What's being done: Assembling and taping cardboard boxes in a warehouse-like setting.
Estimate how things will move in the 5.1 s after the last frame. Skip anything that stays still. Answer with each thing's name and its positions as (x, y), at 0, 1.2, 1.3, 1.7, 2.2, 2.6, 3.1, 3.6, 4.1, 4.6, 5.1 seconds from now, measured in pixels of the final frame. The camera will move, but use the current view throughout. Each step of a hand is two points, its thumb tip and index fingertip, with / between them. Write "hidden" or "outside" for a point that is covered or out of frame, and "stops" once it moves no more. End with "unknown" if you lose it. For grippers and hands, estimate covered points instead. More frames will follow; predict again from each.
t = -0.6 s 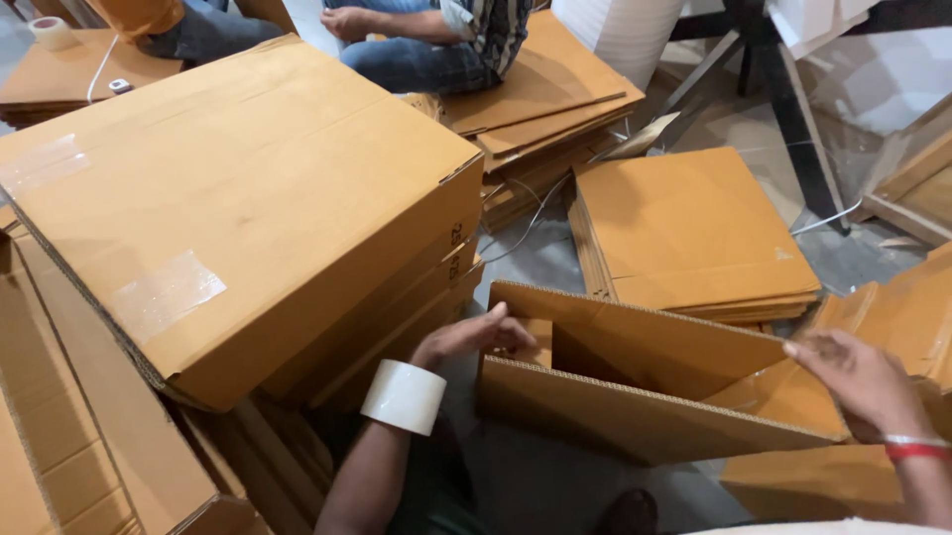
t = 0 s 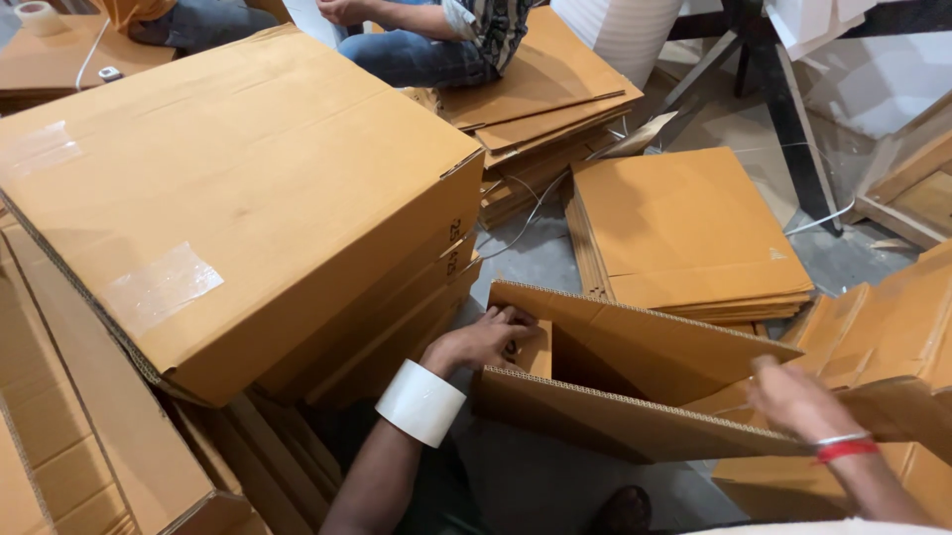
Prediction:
narrow brown cardboard box: (647, 386) (640, 388) (638, 388) (642, 380) (627, 374) (625, 373) (627, 361) (629, 362) (628, 364) (630, 358) (621, 359)
left hand: (520, 376)/(536, 327) (566, 424)/(550, 383) (561, 419)/(539, 395) (561, 402)/(542, 392) (543, 375)/(536, 368) (545, 372)/(542, 363) (555, 373)/(574, 319) (576, 363)/(576, 334) (575, 402)/(578, 326) (570, 398)/(573, 325) (570, 407)/(583, 328)
right hand: (753, 386)/(776, 380) (701, 406)/(711, 404) (704, 403)/(709, 397) (719, 436)/(693, 408) (694, 409)/(692, 380) (680, 406)/(680, 395) (677, 400)/(671, 338) (637, 424)/(655, 350) (640, 416)/(650, 351) (681, 425)/(727, 359) (716, 353)/(739, 303)

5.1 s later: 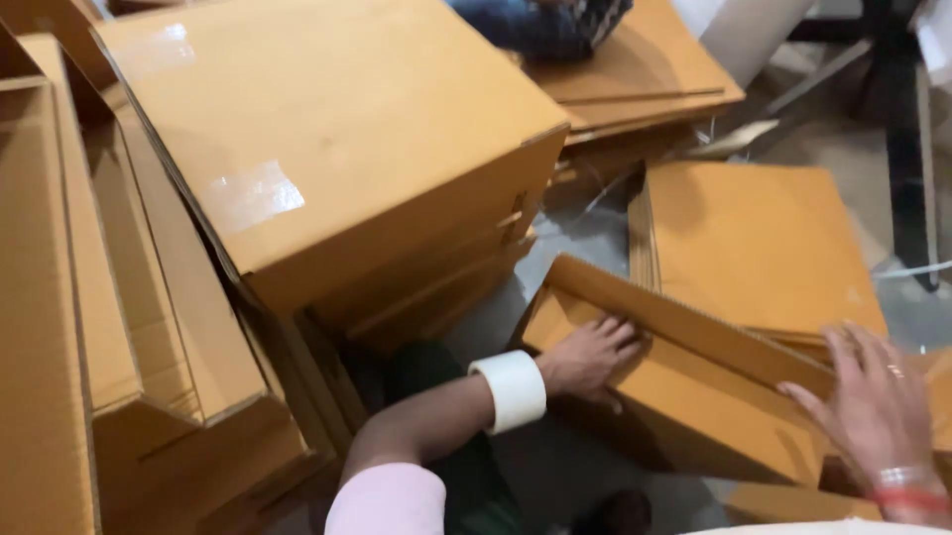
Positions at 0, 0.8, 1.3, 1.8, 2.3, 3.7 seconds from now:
narrow brown cardboard box: (681, 379) (675, 384) (684, 384) (683, 375) (689, 373) (662, 370)
left hand: (617, 415)/(647, 339) (616, 405)/(638, 334) (624, 395)/(632, 362) (649, 416)/(682, 315) (650, 404)/(680, 317) (642, 384)/(664, 332)
right hand: (790, 395)/(831, 347) (795, 392)/(814, 399) (766, 454)/(791, 423) (747, 454)/(782, 417) (903, 400)/(892, 426) (615, 208)/(601, 246)

